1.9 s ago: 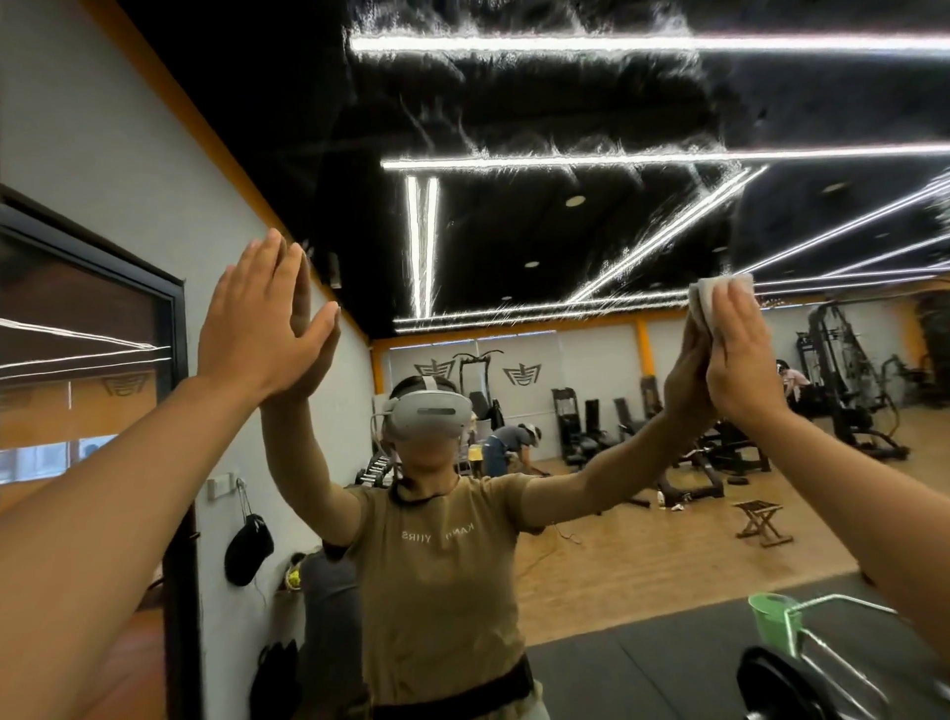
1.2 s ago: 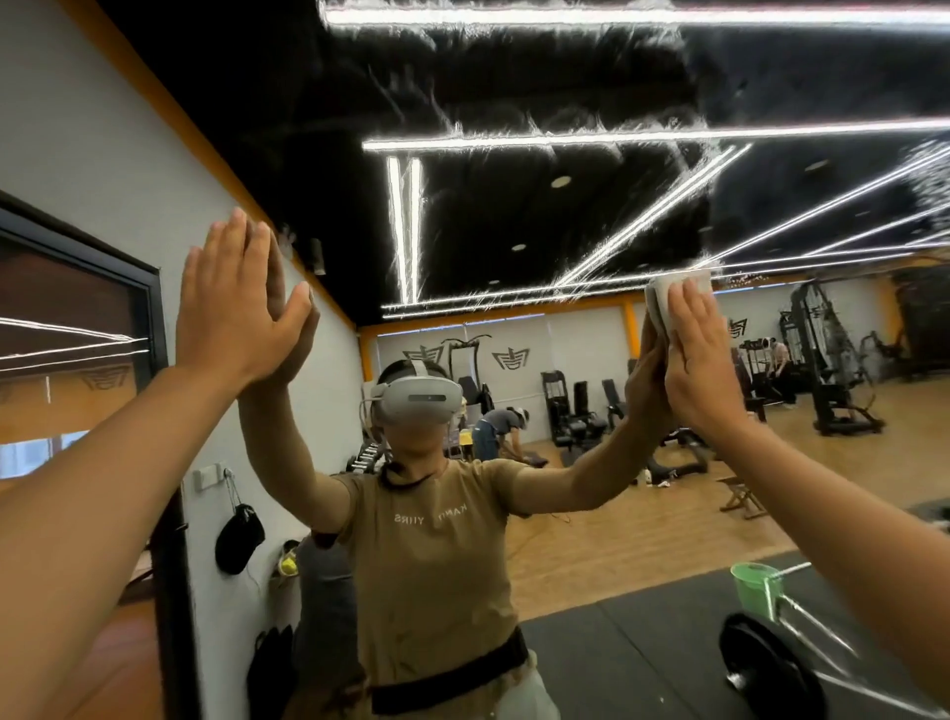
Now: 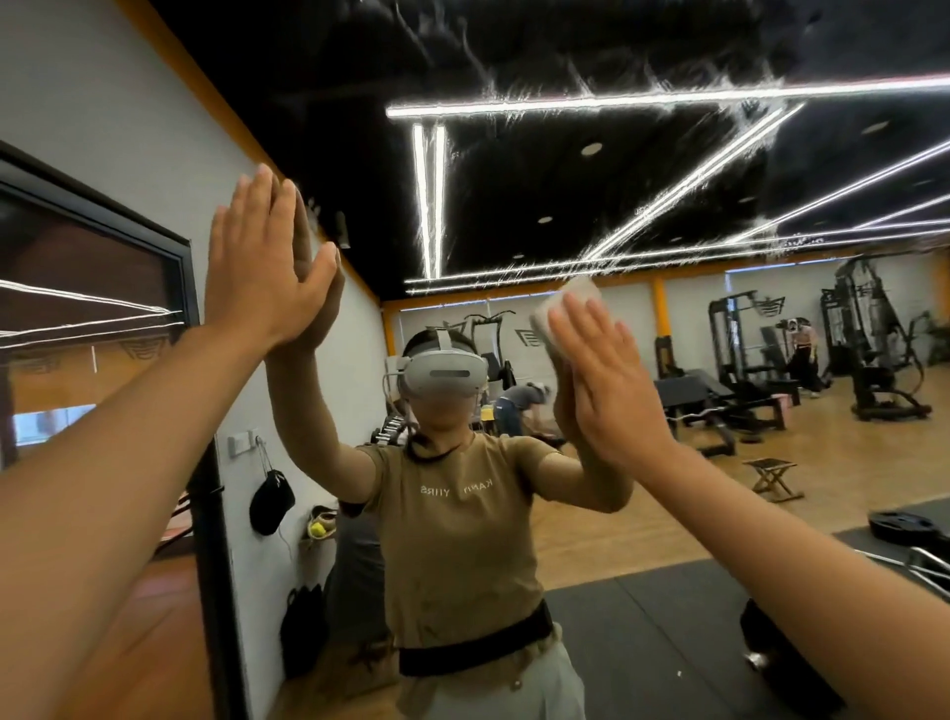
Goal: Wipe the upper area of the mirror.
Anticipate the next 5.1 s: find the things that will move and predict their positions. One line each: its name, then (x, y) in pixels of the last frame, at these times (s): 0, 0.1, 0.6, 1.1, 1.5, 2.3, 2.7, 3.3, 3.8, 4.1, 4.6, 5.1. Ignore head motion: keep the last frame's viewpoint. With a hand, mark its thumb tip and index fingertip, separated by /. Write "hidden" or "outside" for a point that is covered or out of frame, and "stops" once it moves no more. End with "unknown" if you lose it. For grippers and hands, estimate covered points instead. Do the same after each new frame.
folded white cloth: (568, 310) (569, 297) (439, 405) (411, 625) (468, 317) (577, 369) (583, 615) (686, 613) (767, 401) (783, 454) (782, 598) (728, 384)
left hand: (329, 240)/(284, 176) (329, 239)/(284, 175) (311, 355)/(282, 301) (322, 568)/(302, 509) (330, 566)/(298, 508) (368, 562)/(316, 509) (388, 567)/(346, 516) (432, 569)/(348, 517) (428, 573)/(347, 519) stops
right hand: (573, 368)/(557, 310) (567, 351)/(555, 288) (482, 445)/(419, 410) (471, 663)/(394, 643) (484, 371)/(457, 316) (589, 426)/(571, 368) (640, 630)/(566, 619) (741, 641)/(673, 619) (768, 458)/(756, 400) (783, 512)/(764, 447) (801, 652)/(770, 590) (728, 434)/(717, 382)

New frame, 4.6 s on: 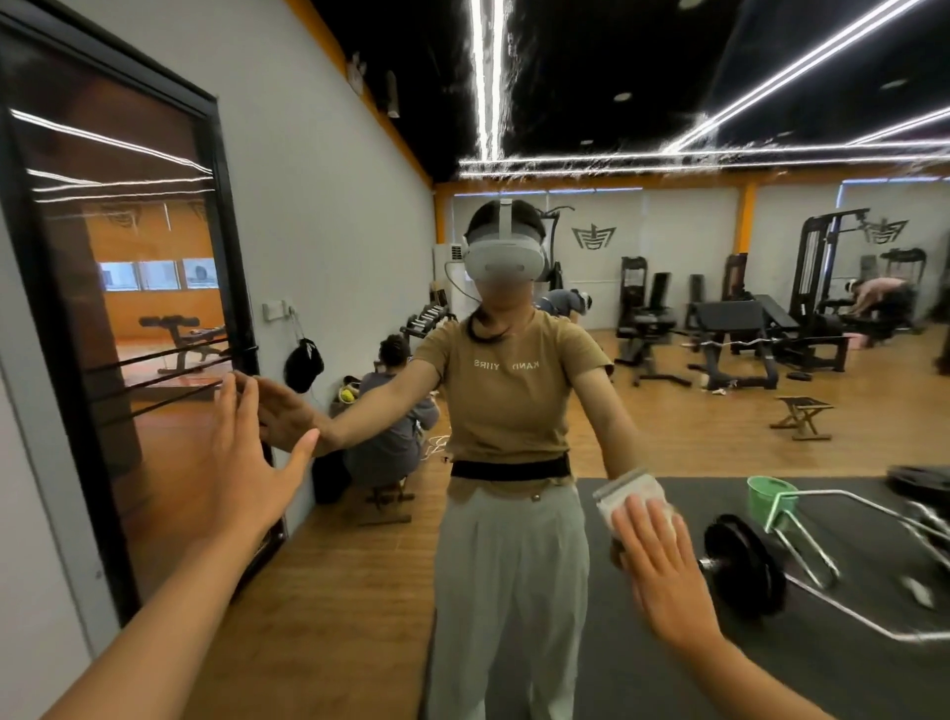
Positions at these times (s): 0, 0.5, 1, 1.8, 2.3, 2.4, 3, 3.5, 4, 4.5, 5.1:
folded white cloth: (632, 505) (621, 304) (521, 437) (396, 340) (356, 589) (342, 537) (325, 499) (276, 316) (336, 486) (339, 558) (416, 506)
left hand: (314, 430)/(247, 376) (312, 431)/(249, 376) (310, 434)/(245, 376) (294, 453)/(249, 384) (256, 458)/(247, 391) (252, 458)/(248, 394) (248, 453)/(246, 393) (246, 456)/(240, 394) (258, 459)/(241, 394) (283, 621)/(264, 576) (344, 654)/(295, 619)
right hand: (631, 548)/(623, 496) (609, 353)/(612, 301) (544, 485)/(507, 438) (426, 379)/(385, 333) (410, 616)/(338, 594) (383, 564)/(320, 543) (365, 533)/(304, 507) (305, 364)/(246, 322) (367, 518)/(315, 491) (368, 600)/(321, 570) (422, 535)/(398, 499)

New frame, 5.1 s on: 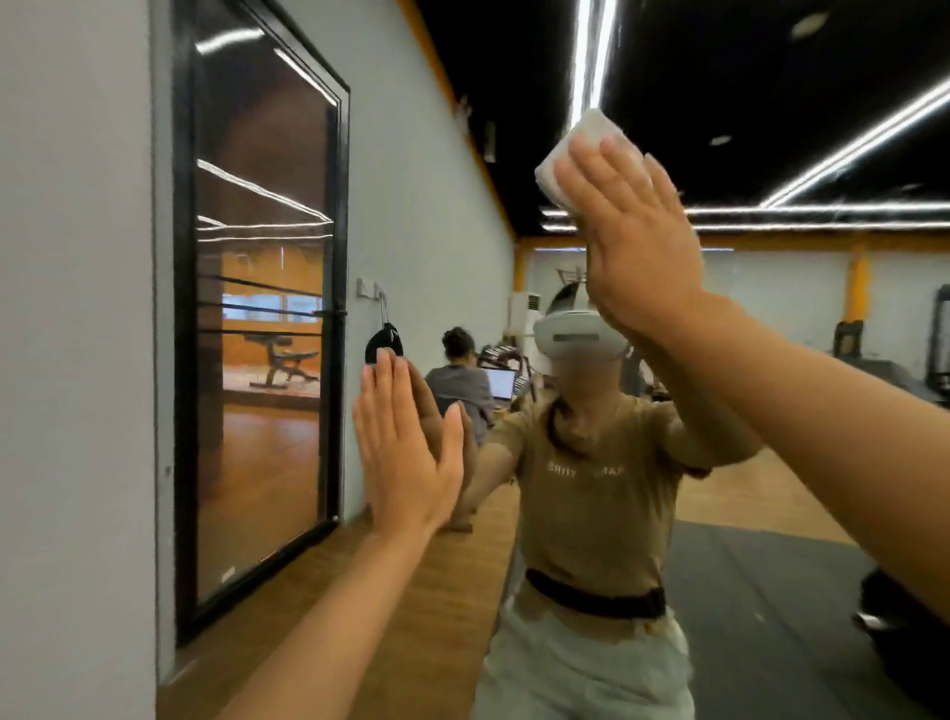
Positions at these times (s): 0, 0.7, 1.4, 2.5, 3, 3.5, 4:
folded white cloth: (585, 163) (752, 201) outside (878, 683) (852, 436) (734, 451) (628, 661)
left hand: (453, 404)/(397, 352) (456, 405)/(394, 361) (497, 399)/(389, 353) (494, 400)/(390, 349) (485, 409)/(390, 351) (470, 413)/(387, 353) (461, 419)/(390, 355)
right hand: (585, 222)/(560, 159) (743, 272)/(726, 193) (941, 321)/(943, 231) outside/(858, 676) (836, 491)/(832, 419) (747, 510)/(718, 444) outside/(606, 669)

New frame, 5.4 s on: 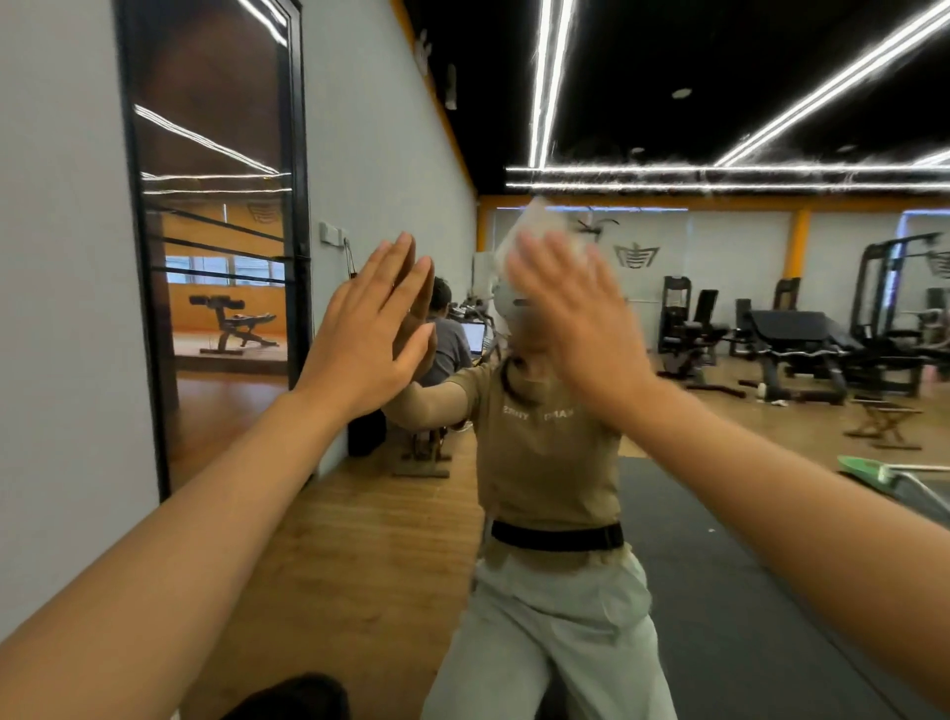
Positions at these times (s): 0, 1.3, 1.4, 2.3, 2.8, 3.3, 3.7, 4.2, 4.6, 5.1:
folded white cloth: (537, 245) (466, 360) (504, 271) (641, 353) (710, 442) (755, 653) (915, 341) (909, 569) outside (868, 652)
left hand: (431, 323)/(422, 246) (416, 330)/(414, 254) (420, 328)/(416, 254) (446, 330)/(413, 255) (496, 334)/(412, 256) (494, 335)/(411, 257) (490, 336)/(410, 257) (494, 334)/(409, 258) (519, 422)/(468, 361) (581, 641)/(529, 567)
right hand: (563, 309)/(517, 246) (508, 397)/(448, 359) (536, 334)/(491, 271) (655, 410)/(637, 355) (752, 475)/(707, 441) (804, 707)/(735, 653) (897, 397)/(917, 330) (878, 610)/(884, 548) (921, 456)/outside (860, 695)/(854, 633)

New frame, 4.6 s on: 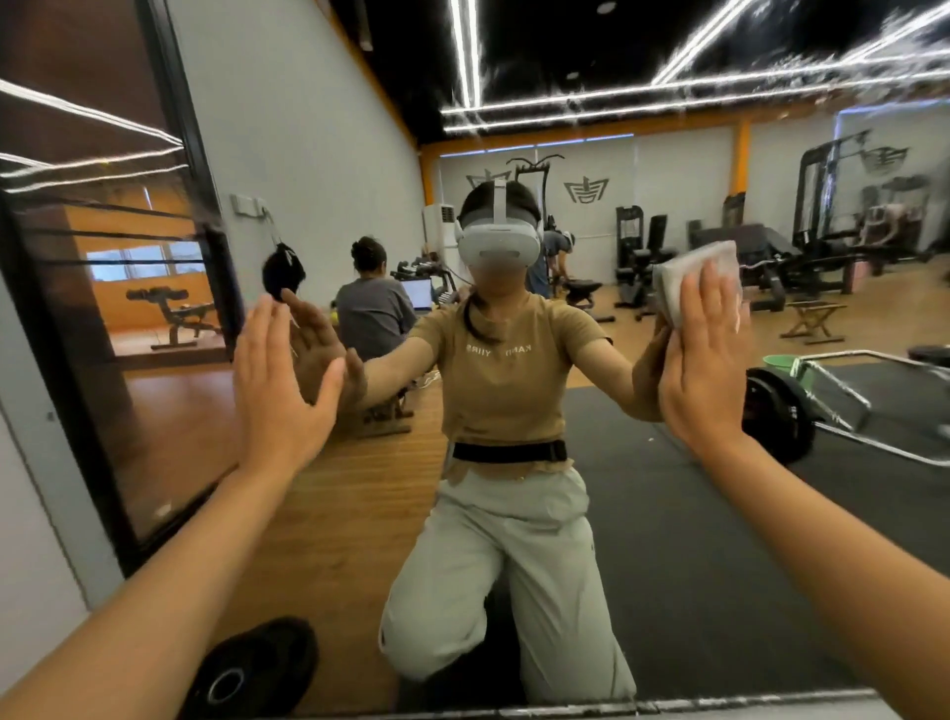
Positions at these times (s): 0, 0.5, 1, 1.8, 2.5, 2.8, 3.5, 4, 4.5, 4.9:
folded white cloth: (698, 282) (667, 502) (615, 669) (655, 673) (564, 700) (570, 465) (489, 566) (459, 650) (465, 442) (427, 688)
left hand: (335, 354)/(277, 303) (435, 534)/(385, 481) (427, 535)/(383, 482) (426, 531)/(381, 488) (423, 528)/(374, 490) (422, 528)/(377, 489) (407, 542)/(382, 491) (392, 545)/(383, 492) (380, 546)/(381, 496) (310, 593)/(273, 550)
right hand: (681, 331)/(699, 273) (662, 536)/(655, 489) (659, 705)/(598, 661) (627, 699)/(654, 653) outside/(550, 692) (573, 507)/(564, 468) (519, 595)/(479, 558) (503, 675)/(441, 654) (487, 478)/(460, 443) (471, 716)/(406, 688)

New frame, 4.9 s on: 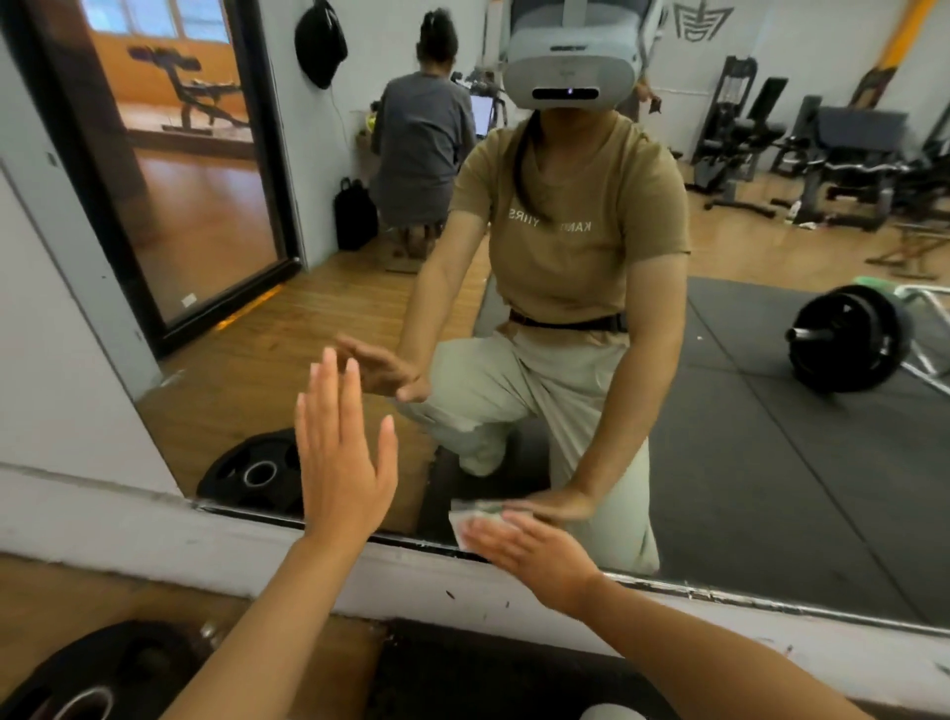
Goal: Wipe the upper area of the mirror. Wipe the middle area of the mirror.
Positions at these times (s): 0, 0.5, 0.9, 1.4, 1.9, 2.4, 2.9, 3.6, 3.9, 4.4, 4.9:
folded white cloth: (484, 528) (582, 188) (469, 536) (513, 153) (451, 524) (413, 437) (409, 522) (576, 447) (938, 414) outside hidden
left hand: (386, 419)/(346, 361) (376, 430)/(340, 375) (370, 431)/(342, 377) (374, 431)/(342, 377) (360, 435)/(342, 379) (352, 436)/(340, 380) (347, 450)/(339, 389) (413, 487)/(393, 453) (670, 331)/(578, 281) unknown
right hand: (522, 560)/(466, 526) (584, 259)/(576, 180) (522, 565)/(467, 537) (532, 229)/(507, 144) (484, 553)/(429, 538) (443, 475)/(389, 438) (473, 574)/(416, 525) (665, 491)/(583, 426) outside/(946, 387) outside unknown

